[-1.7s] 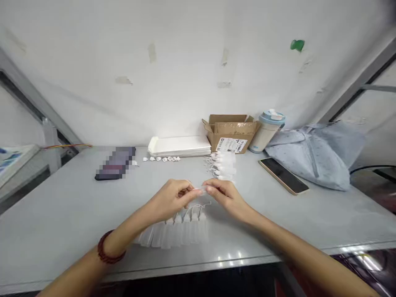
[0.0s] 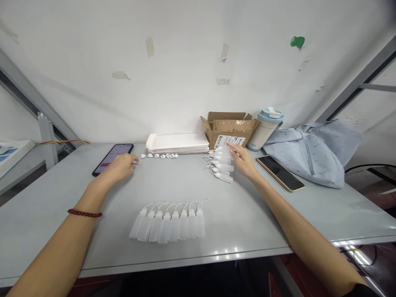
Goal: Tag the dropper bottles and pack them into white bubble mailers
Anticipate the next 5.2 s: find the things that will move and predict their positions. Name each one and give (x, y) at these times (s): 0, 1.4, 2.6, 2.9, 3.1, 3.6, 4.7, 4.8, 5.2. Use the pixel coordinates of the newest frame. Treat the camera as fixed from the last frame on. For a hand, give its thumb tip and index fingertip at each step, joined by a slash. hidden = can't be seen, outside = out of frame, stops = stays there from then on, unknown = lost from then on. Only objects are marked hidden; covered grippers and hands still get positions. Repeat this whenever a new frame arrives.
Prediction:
translucent dropper bottle: (200, 224) (206, 223) (209, 199) (208, 194) (205, 190) (203, 194) (204, 188) stops
small white nozzle cap: (135, 162) (176, 177) (192, 202) (193, 197) (187, 179) (191, 181) (192, 186) (193, 186) (195, 184)
left hand: (134, 163)/(138, 161) (178, 180)/(176, 181) (200, 208)/(197, 205) (201, 201)/(197, 200) (195, 181)/(191, 183) (198, 183)/(196, 186) (198, 181)/(194, 198) (199, 183)/(194, 198) (199, 183)/(198, 192)
right hand: (230, 149)/(225, 144) (209, 230)/(203, 236) (211, 201)/(208, 207) (207, 197)/(205, 198) (204, 195)/(202, 198) (206, 200)/(201, 207) (209, 186)/(209, 191) (209, 186)/(208, 191) (209, 183)/(208, 187)

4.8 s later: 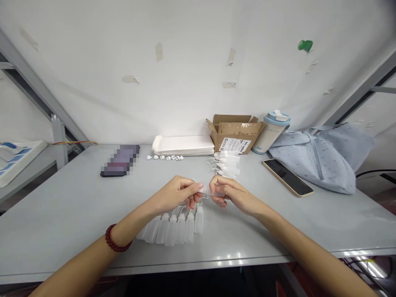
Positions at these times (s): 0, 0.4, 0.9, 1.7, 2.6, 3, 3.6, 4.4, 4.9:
translucent dropper bottle: (212, 191) (214, 190) (212, 190) (213, 189) (211, 183) (209, 183) (210, 184) (215, 169) (232, 148)
small white nozzle cap: (202, 189) (203, 186) (202, 188) (202, 187) (199, 184) (198, 185) (199, 185) (207, 168) (224, 147)
left hand: (205, 186)/(200, 201) (206, 186)/(205, 195) (207, 193)/(207, 188) (205, 191)/(206, 195) (202, 188)/(202, 189) (202, 179)/(197, 199) (203, 184)/(200, 194) (190, 174)/(191, 177) (152, 161)/(154, 157)
right hand: (216, 189)/(215, 194) (215, 186)/(214, 190) (215, 186)/(213, 191) (214, 183)/(214, 187) (212, 183)/(207, 185) (212, 184)/(205, 178) (212, 183)/(207, 185) (219, 169)/(214, 168) (238, 151)/(237, 146)

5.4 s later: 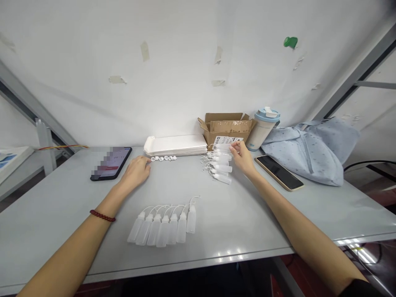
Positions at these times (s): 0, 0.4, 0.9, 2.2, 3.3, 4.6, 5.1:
translucent dropper bottle: (191, 219) (191, 219) (191, 221) (195, 192) (199, 186) stops
small white nozzle cap: (148, 162) (149, 162) (157, 170) (184, 182) (181, 179) (184, 183) (184, 184)
left hand: (149, 165)/(151, 161) (148, 166)/(152, 163) (160, 172)/(160, 168) (193, 183)/(192, 178) (190, 179)/(190, 175) (193, 181)/(193, 187) (192, 178)/(186, 196)
right hand: (230, 146)/(231, 147) (233, 146)/(231, 146) (195, 220)/(190, 224) (197, 210)/(195, 213) (205, 188)/(199, 196) (205, 183)/(202, 193) (198, 194)/(200, 187)

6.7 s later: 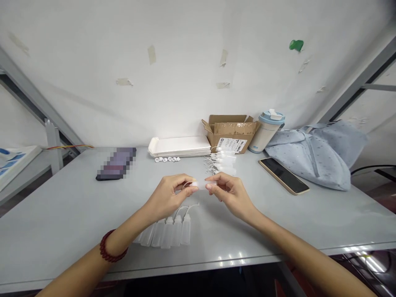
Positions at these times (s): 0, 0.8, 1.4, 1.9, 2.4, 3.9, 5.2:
translucent dropper bottle: (205, 185) (205, 190) (204, 183) (204, 186) (203, 188) (229, 166) (227, 173)
translucent dropper bottle: (186, 230) (186, 230) (186, 230) (186, 230) (186, 230) (186, 230) (197, 201)
small white nozzle cap: (157, 159) (157, 159) (157, 159) (157, 159) (157, 159) (157, 160) (178, 175)
left hand: (198, 187)/(198, 190) (202, 192)/(192, 206) (196, 186)/(194, 190) (197, 182)/(189, 199) (199, 189)/(195, 198) (158, 166)/(162, 160) (183, 178)/(178, 174)
right hand: (206, 184)/(206, 185) (208, 181)/(207, 192) (207, 177)/(215, 191) (204, 188)/(201, 183) (204, 185)/(202, 193) (227, 165)/(226, 162) (194, 216)/(197, 218)

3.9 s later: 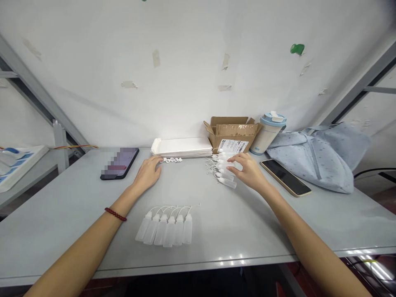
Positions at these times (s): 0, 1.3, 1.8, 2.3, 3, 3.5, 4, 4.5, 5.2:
translucent dropper bottle: (187, 229) (198, 202) (198, 194) (202, 195) (206, 195) (207, 195) (206, 194) (203, 190) (204, 189)
small white nozzle cap: (160, 160) (180, 175) (191, 186) (193, 192) (197, 191) (196, 190) (197, 189) stops
left hand: (160, 167)/(164, 161) (185, 179)/(180, 174) (193, 189)/(197, 185) (198, 189)/(189, 203) (200, 190)/(198, 199) (199, 195)/(202, 193) (200, 193)/(200, 198) (198, 183)/(190, 197) (200, 190)/(196, 192)
right hand: (228, 166)/(227, 163) (196, 217)/(199, 218) (203, 207)/(198, 207) (210, 203)/(209, 202) (207, 194)/(210, 193) (207, 194)/(209, 193) (207, 194)/(210, 192) (202, 192)/(206, 188) (205, 183)/(207, 196)

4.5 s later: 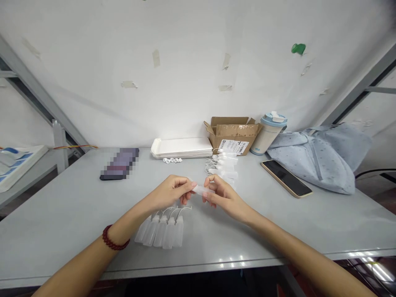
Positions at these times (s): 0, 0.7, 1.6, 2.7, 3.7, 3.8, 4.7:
translucent dropper bottle: (204, 191) (205, 190) (206, 189) (204, 191) (206, 194) (206, 194) (231, 166)
small white nozzle cap: (194, 188) (195, 188) (196, 187) (194, 190) (198, 191) (198, 191) (224, 161)
left hand: (198, 183)/(190, 198) (200, 191)/(197, 193) (199, 184)/(194, 200) (199, 183)/(191, 202) (203, 194)/(199, 201) (202, 194)/(196, 195) (167, 167)/(173, 164)
right hand: (203, 193)/(207, 189) (205, 184)/(207, 197) (204, 192)/(200, 187) (203, 193)/(200, 191) (206, 184)/(209, 201) (205, 184)/(206, 201) (227, 164)/(222, 157)

